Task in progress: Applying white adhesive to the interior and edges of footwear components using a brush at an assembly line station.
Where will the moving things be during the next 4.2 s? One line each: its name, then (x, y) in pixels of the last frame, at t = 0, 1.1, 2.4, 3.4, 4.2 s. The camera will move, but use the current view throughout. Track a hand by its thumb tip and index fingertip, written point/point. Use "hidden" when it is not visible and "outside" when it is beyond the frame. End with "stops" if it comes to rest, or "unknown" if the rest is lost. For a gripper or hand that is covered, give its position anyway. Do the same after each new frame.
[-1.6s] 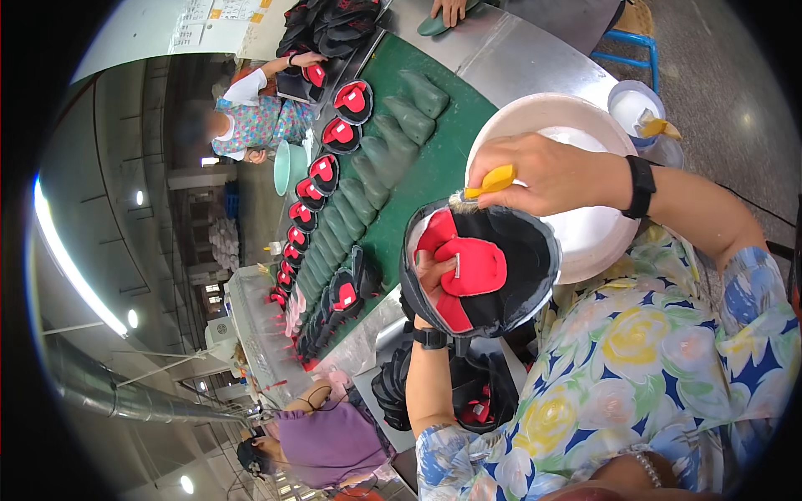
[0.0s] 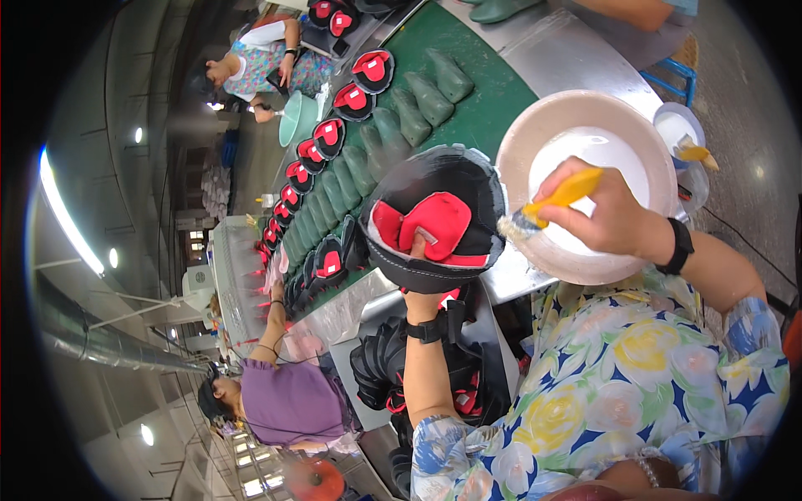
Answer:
yellow-handled glue brush: (551, 202) (604, 154) (578, 132) (545, 166) (548, 272)
black shoe upper with red lining: (435, 219) (362, 237) stops
black shoe upper with red lining: hidden (461, 283) (439, 252) (438, 198) (534, 293)
left hand: (435, 246)/(418, 224) (391, 251)/(391, 253) (439, 243)/(430, 223) (496, 214)/(487, 197) (528, 258)/(518, 243)
right hand: (541, 225)/(545, 209) (597, 158)/(604, 152) (578, 147)/(582, 130) (531, 165)/(548, 167) (557, 262)/(543, 258)

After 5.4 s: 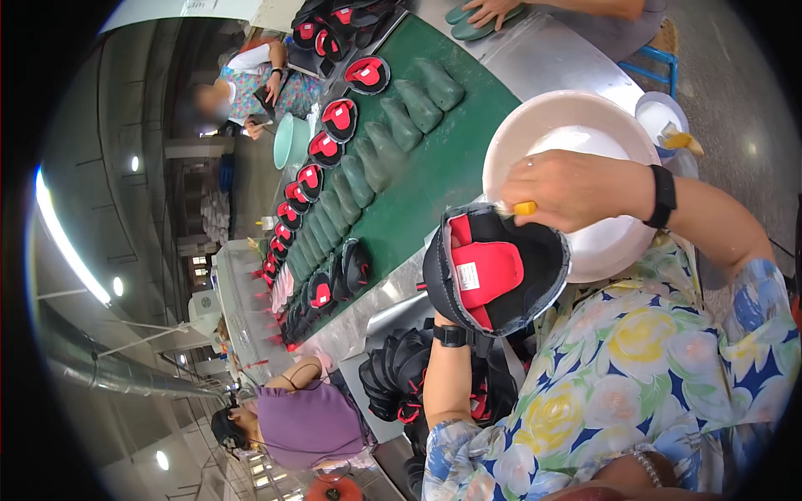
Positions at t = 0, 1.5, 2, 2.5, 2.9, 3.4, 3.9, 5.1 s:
yellow-handled glue brush: (518, 208) (596, 160) (583, 175) (592, 175) (557, 190) (573, 126) (555, 93) (570, 228)
black shoe upper with red lining: (497, 269) (381, 241) (369, 245) stops
black shoe upper with red lining: hidden hidden (456, 361) (448, 294) (461, 289) (442, 264) (461, 192) (554, 277)
left hand: (464, 263)/(456, 255) (382, 268)/(375, 264) (486, 369)/(482, 349) (442, 315)/(427, 308) (457, 292)/(457, 274) (391, 268)/(391, 249) (410, 203)/(414, 183) (504, 207)/(517, 196)
right hand: (523, 222)/(523, 207) (598, 155)/(599, 150) (577, 169)/(580, 164) (590, 178)/(592, 171) (558, 202)/(558, 186) (574, 138)/(573, 127) (545, 116)/(553, 98) (576, 227)/(572, 223)

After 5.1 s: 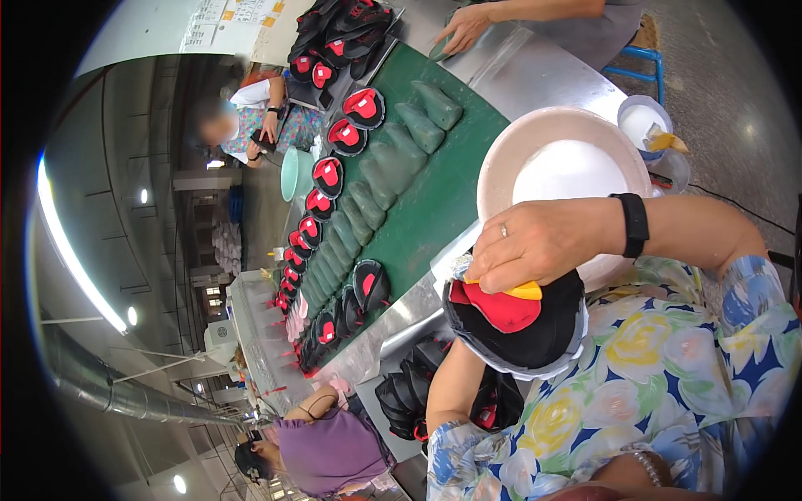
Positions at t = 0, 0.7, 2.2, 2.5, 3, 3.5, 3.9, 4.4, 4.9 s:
yellow-handled glue brush: (501, 283) (523, 194) (587, 162) (541, 211) (558, 141) (520, 137) (523, 158) (535, 168) (540, 243)
black shoe upper with red lining: (516, 313) (503, 276) (385, 255) stops
black shoe upper with red lining: (485, 307) (485, 307) (485, 307) (488, 301) (439, 275) (476, 230) (459, 220) (450, 211) (554, 280)
left hand: (477, 249)/(490, 236) (452, 243)/(463, 231) (384, 281)/(373, 276) (508, 293)/(485, 276) (401, 271)/(408, 260) (432, 227)/(436, 215) (459, 237)/(422, 232) (423, 229)/(415, 221) (519, 244)/(521, 226)
right hand: (509, 281)/(500, 280) (525, 214)/(525, 200) (582, 163)/(586, 156) (541, 223)/(547, 214) (561, 148)/(563, 138) (520, 157)/(527, 140) (513, 169)/(534, 160) (522, 175)/(535, 176) (543, 245)/(529, 242)

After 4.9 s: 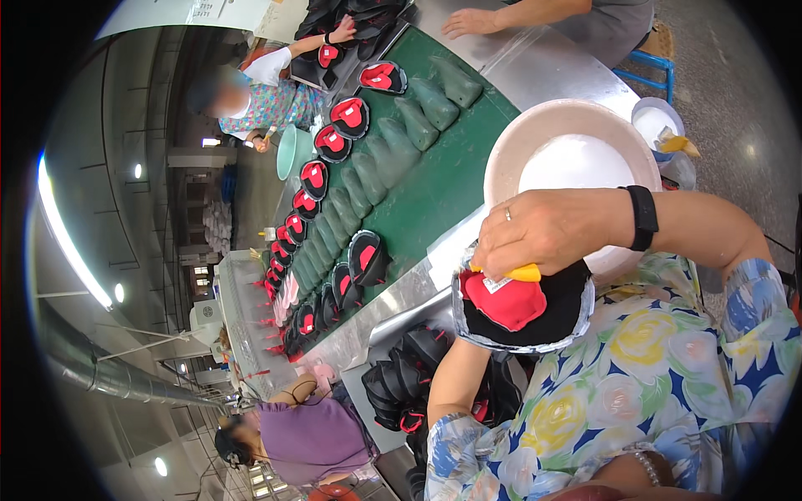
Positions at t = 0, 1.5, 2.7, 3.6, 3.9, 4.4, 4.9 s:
yellow-handled glue brush: (508, 269) (595, 160) (553, 180) (531, 140) (542, 131) (537, 150) (551, 151)
black shoe upper with red lining: (524, 298) (382, 234) (365, 255) stops
black shoe upper with red lining: hidden hidden (439, 296) (470, 251) (471, 225) (477, 206) (470, 224)
left hand: (496, 256)/(500, 238) (400, 248)/(384, 242) (419, 329)/(417, 324) (426, 237)/(431, 232) (425, 219)/(432, 212) (435, 229)/(425, 215) (456, 240)/(436, 218)
right hand: (510, 271)/(496, 268) (595, 170)/(595, 156) (549, 166)/(555, 174) (536, 162)/(540, 143) (538, 154)/(551, 130) (525, 161)/(546, 160) (547, 164)/(548, 150)

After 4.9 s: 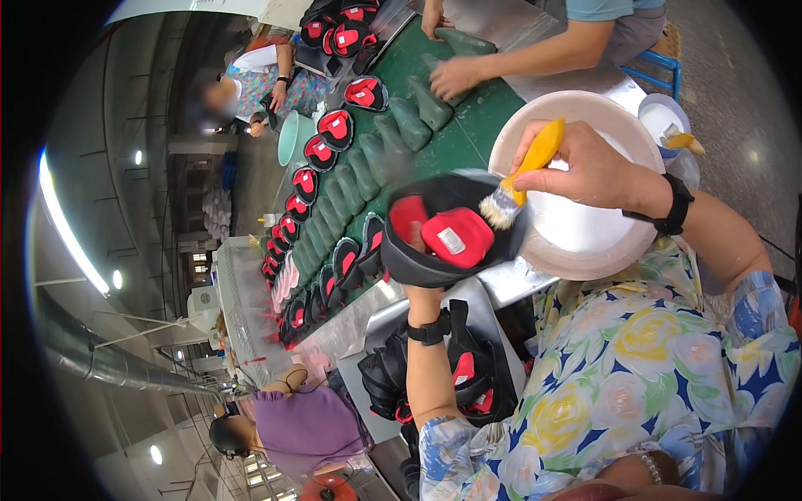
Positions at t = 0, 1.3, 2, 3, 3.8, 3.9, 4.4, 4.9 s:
yellow-handled glue brush: (524, 172) (513, 180) (564, 143) (574, 178) (568, 168) (555, 178) (580, 148) (519, 131)
black shoe upper with red lining: (454, 229) (496, 242) (383, 235) stops
black shoe upper with red lining: (470, 363) (470, 363) (470, 363) (470, 363) (460, 289) (464, 296) (436, 277) (485, 225)
left hand: (440, 244)/(422, 223) (465, 235)/(474, 220) (401, 259)/(376, 256) (510, 350)/(486, 324) (438, 304)/(431, 286) (460, 307)/(455, 280) (428, 282)/(416, 268) (418, 232)/(443, 214)
right hand: (518, 185)/(521, 170) (526, 197)/(519, 176) (563, 109)/(552, 120) (574, 153)/(572, 160) (562, 172)/(567, 166) (552, 188)/(557, 179) (580, 161)/(580, 149) (516, 151)/(525, 140)

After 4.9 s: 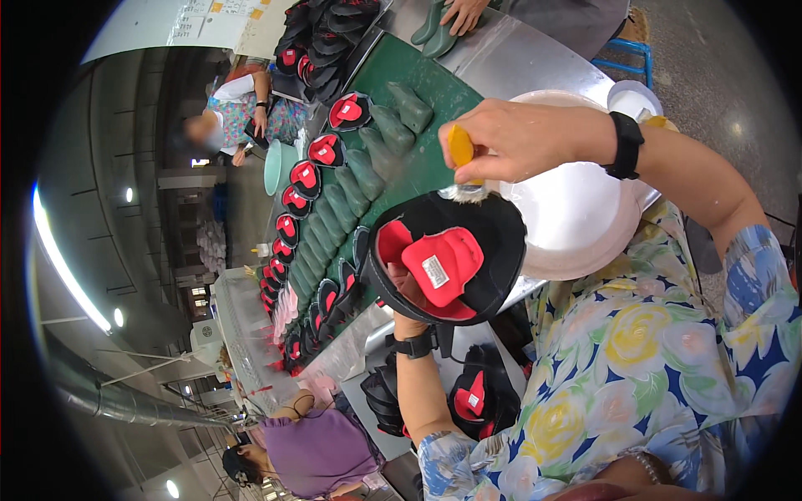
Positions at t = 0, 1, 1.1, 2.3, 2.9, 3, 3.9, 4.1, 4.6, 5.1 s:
yellow-handled glue brush: (465, 160) (504, 188) (507, 184) (484, 198) (530, 194) (530, 188) (538, 160) (570, 158) (568, 170) (576, 184)
black shoe upper with red lining: (447, 256) (424, 242) (457, 262) (495, 273) (441, 260) (433, 255) (416, 240) (391, 247) (374, 251) (374, 251)
left hand: (386, 267)/(410, 246) (391, 253)/(392, 237) (409, 263)/(415, 240) (439, 266)/(435, 241) (398, 279)/(384, 257) (390, 276)/(375, 255) (403, 269)/(393, 262) (393, 264)/(380, 259) (396, 337)/(372, 334) (426, 365)/(401, 363)
right hand: (463, 182)/(473, 168) (496, 198)/(498, 191) (507, 196)/(504, 183) (493, 216)/(491, 199) (530, 219)/(529, 205) (528, 203)/(528, 189) (536, 171)/(537, 160) (567, 155)/(569, 149) (567, 170)/(568, 164) (576, 183)/(574, 177)

